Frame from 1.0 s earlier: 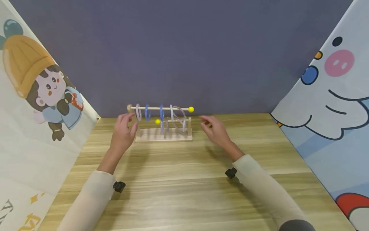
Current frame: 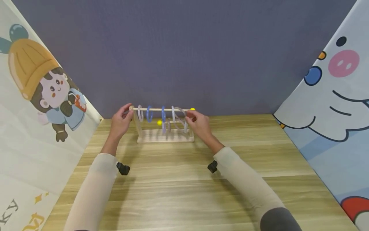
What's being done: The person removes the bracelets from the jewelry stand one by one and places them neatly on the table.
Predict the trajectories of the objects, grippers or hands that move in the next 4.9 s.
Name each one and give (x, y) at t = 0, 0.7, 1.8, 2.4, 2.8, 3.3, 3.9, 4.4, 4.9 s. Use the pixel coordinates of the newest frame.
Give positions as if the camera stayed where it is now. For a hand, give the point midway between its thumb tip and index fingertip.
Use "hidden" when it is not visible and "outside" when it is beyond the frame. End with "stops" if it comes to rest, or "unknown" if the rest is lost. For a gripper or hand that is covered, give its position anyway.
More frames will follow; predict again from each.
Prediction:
translucent gray-pink bracelet: (180, 115) (180, 115) (181, 111) (187, 110) (193, 109) (199, 110) (195, 116) (182, 126) (174, 139)
right hand: (187, 115) (184, 116) (182, 116) (188, 115) (193, 114) (200, 116) (195, 124) (184, 136) (177, 150)

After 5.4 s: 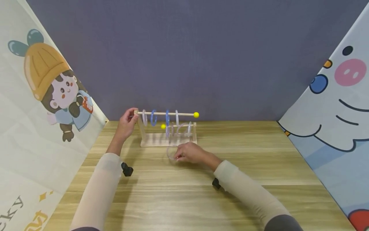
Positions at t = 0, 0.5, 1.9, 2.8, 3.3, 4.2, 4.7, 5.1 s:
translucent gray-pink bracelet: (174, 153) (174, 159) stops
right hand: (177, 162) (176, 167) (177, 169) (175, 150) (179, 129) (179, 121) stops

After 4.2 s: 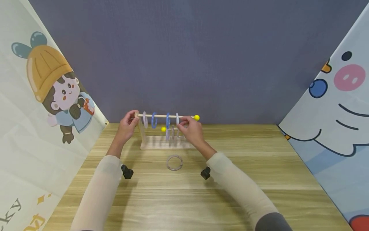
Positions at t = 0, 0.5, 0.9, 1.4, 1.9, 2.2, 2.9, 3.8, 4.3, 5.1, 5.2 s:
white bracelet: (178, 120) (178, 120) (178, 119) (177, 117) (179, 117) (181, 117) (189, 117) (200, 117) (203, 119) (200, 131) (199, 132)
right hand: (180, 123) (178, 124) (178, 124) (177, 122) (179, 122) (181, 122) (190, 122) (200, 122) (202, 124) (199, 138) (198, 140)

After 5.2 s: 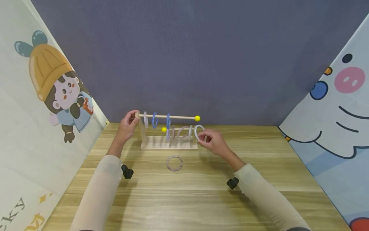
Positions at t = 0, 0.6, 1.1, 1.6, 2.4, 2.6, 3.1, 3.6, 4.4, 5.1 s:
white bracelet: (200, 133) (195, 142) (193, 149) (192, 158) (193, 160) (193, 161) stops
right hand: (199, 141) (196, 151) (195, 158) (194, 167) (195, 170) (195, 170) (195, 171) (197, 173) (197, 172) (192, 156)

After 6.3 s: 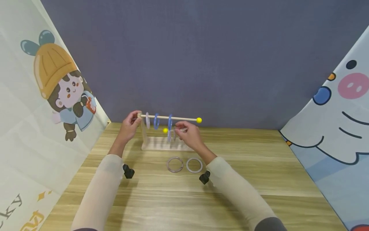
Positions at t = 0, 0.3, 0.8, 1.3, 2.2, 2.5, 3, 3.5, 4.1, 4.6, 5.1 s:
blue bracelet: (170, 122) (170, 122) (170, 121) (170, 121) (172, 119) (172, 119) (178, 119) (182, 119) (187, 119) (194, 118) (200, 119)
right hand: (176, 128) (173, 125) (169, 125) (168, 124) (171, 123) (172, 123) (177, 123) (182, 124) (187, 124) (194, 123) (200, 123)

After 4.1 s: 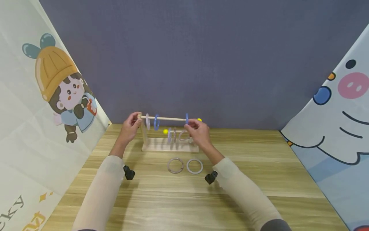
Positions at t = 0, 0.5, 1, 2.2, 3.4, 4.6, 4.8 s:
blue bracelet: (187, 119) (193, 119) (200, 119) (210, 130) (210, 151) (212, 164) (212, 164)
right hand: (187, 124) (193, 124) (200, 124) (208, 135) (208, 158) (211, 173) (211, 173)

